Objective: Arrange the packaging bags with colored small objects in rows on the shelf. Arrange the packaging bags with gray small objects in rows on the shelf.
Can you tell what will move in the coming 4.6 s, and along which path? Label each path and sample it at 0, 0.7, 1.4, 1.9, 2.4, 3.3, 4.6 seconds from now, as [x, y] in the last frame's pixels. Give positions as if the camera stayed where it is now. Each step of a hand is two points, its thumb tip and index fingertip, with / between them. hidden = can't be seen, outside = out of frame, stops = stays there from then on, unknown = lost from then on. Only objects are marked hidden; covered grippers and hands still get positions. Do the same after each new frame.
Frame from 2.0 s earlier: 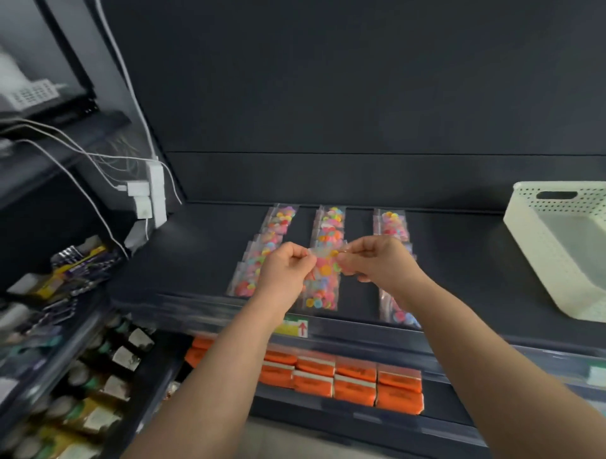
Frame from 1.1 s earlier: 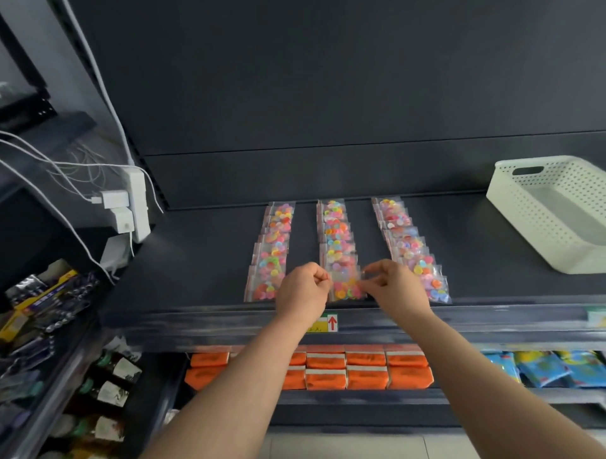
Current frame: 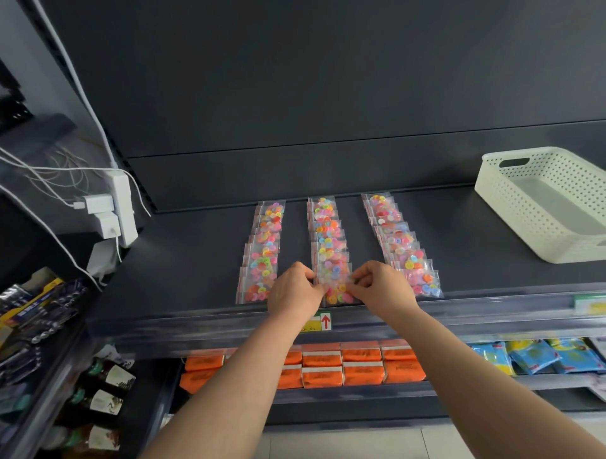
empty pale perforated basket: [549, 202] [549, 202] [567, 205] outside outside outside outside
left hand: [326, 279]/[313, 273] [471, 245]/[467, 243] [560, 214]/[556, 215] outside outside outside outside
right hand: [348, 281]/[354, 277] [531, 227]/[513, 226] outside outside outside outside outside

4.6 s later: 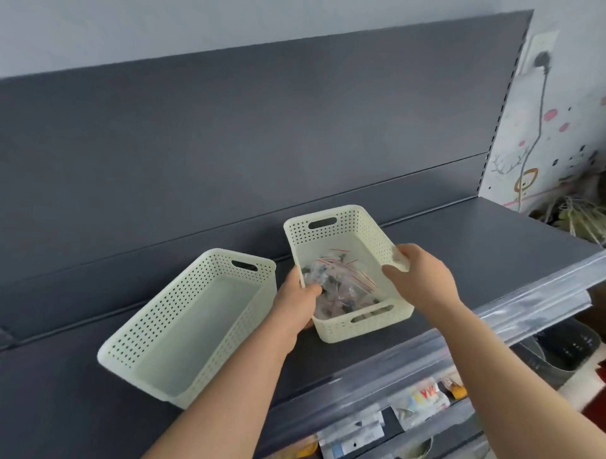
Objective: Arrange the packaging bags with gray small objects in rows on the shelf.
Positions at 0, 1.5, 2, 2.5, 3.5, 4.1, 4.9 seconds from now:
pale perforated basket with small bags: [346, 272] outside outside outside stops
left hand: [318, 284]/[322, 264] outside outside outside outside outside outside
right hand: [386, 264]/[394, 247] outside outside outside outside outside outside

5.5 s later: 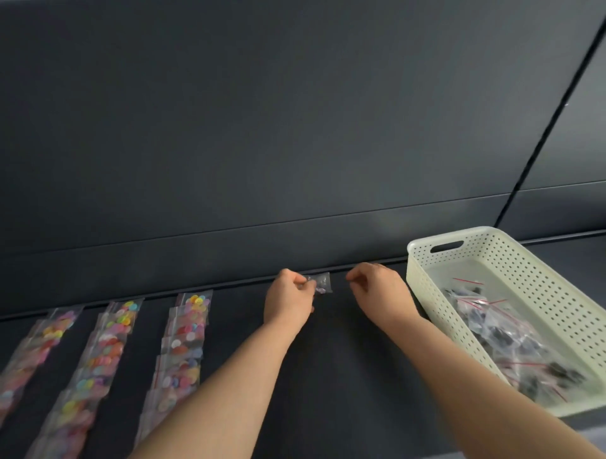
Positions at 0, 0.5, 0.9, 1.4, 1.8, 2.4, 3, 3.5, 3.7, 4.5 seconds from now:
small clear bag of gray parts: hidden hidden [487, 305] [363, 282] [335, 317] [317, 300] stops
left hand: [311, 278]/[304, 282] [427, 301]/[425, 295] [443, 296]/[436, 283] [361, 290]/[367, 294] [321, 315]/[322, 316] [294, 301]/[300, 316] [371, 288]/[369, 292] [438, 298]/[435, 296] [435, 298]/[434, 296] [331, 313]/[335, 316]
right hand: [355, 280]/[348, 275] [510, 289]/[499, 284] [487, 290]/[491, 294] [394, 281]/[391, 269] [349, 314]/[349, 317] [327, 289]/[337, 278] [415, 269]/[407, 266] [496, 316]/[492, 307] [484, 316]/[475, 308] [356, 308]/[359, 307]

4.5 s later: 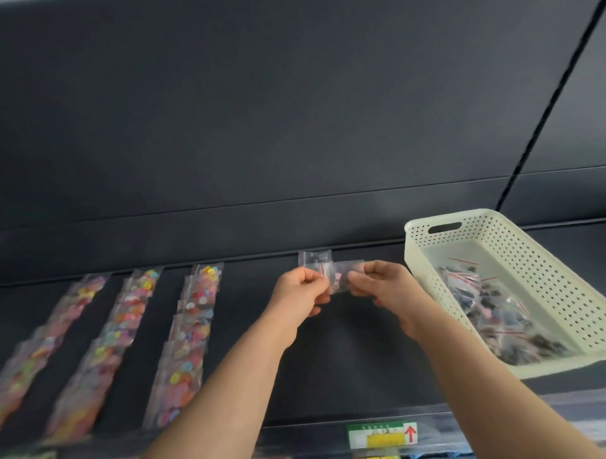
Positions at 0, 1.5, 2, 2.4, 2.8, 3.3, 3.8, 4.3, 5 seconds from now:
small clear bag of gray and pink parts: [343, 276] hidden [315, 288] stops
small clear bag of gray parts: hidden hidden hidden [430, 263] [345, 269] [323, 306] [316, 306] stops
left hand: [325, 280]/[328, 282] [362, 271]/[354, 281] [411, 280]/[413, 284] [429, 271]/[416, 243] [342, 268]/[345, 267] [306, 311]/[311, 324] [302, 308]/[297, 311] [384, 284]/[375, 289] [445, 272]/[437, 275]
right hand: [347, 275]/[350, 274] [402, 253]/[394, 249] [481, 280]/[472, 282] [435, 248]/[432, 249] [366, 275]/[361, 273] [341, 300]/[340, 303] [330, 292]/[335, 287] [419, 263]/[409, 260] [490, 263]/[482, 263]

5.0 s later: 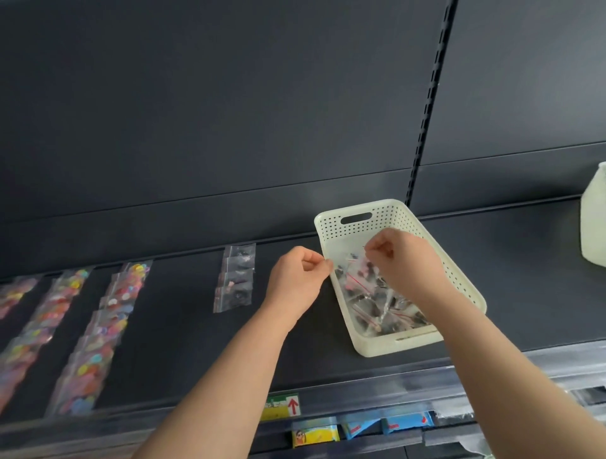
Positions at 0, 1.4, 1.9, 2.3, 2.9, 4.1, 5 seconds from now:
small clear bag of gray and pink parts: [360, 273] [231, 313] [231, 309] stops
small clear bag of gray and pink parts: hidden hidden hidden hidden hidden [249, 309] [219, 334]
left hand: [331, 258]/[325, 260] [215, 313]/[217, 324] [220, 307]/[209, 318] [286, 280]/[276, 280] [373, 267]/[361, 264] [239, 303]/[242, 311] [210, 322]/[202, 336]
right hand: [372, 247]/[365, 248] [246, 308]/[249, 294] [243, 301]/[253, 292] [324, 264]/[317, 259] [402, 261]/[404, 259] [268, 305]/[269, 288] [240, 320]/[252, 307]

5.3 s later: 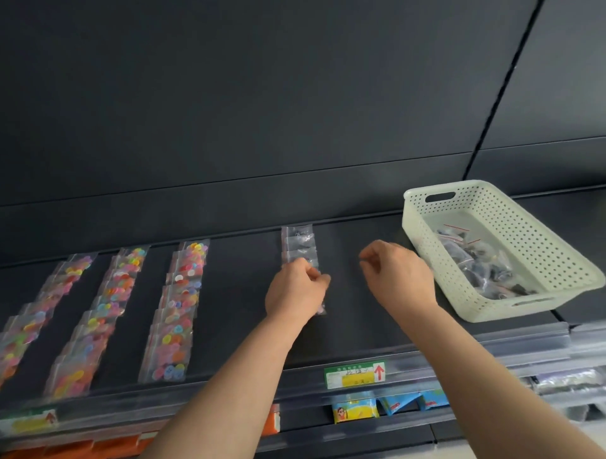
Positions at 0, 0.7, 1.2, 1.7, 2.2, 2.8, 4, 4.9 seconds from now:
small clear bag of gray and pink parts: hidden hidden [446, 228] [356, 278] [318, 320] [309, 325] [330, 323] hidden
left hand: [326, 271]/[318, 278] [439, 251]/[435, 248] [425, 237]/[414, 231] [342, 270]/[348, 269] [302, 311]/[302, 313] [294, 313]/[290, 316] [460, 274]/[455, 255] [358, 281]/[366, 286]
right hand: [368, 256]/[362, 252] [472, 245]/[477, 254] [450, 226]/[451, 213] [355, 284]/[358, 249] [326, 314]/[328, 285] [320, 310]/[330, 292] [486, 267]/[467, 263] [391, 271]/[392, 258]

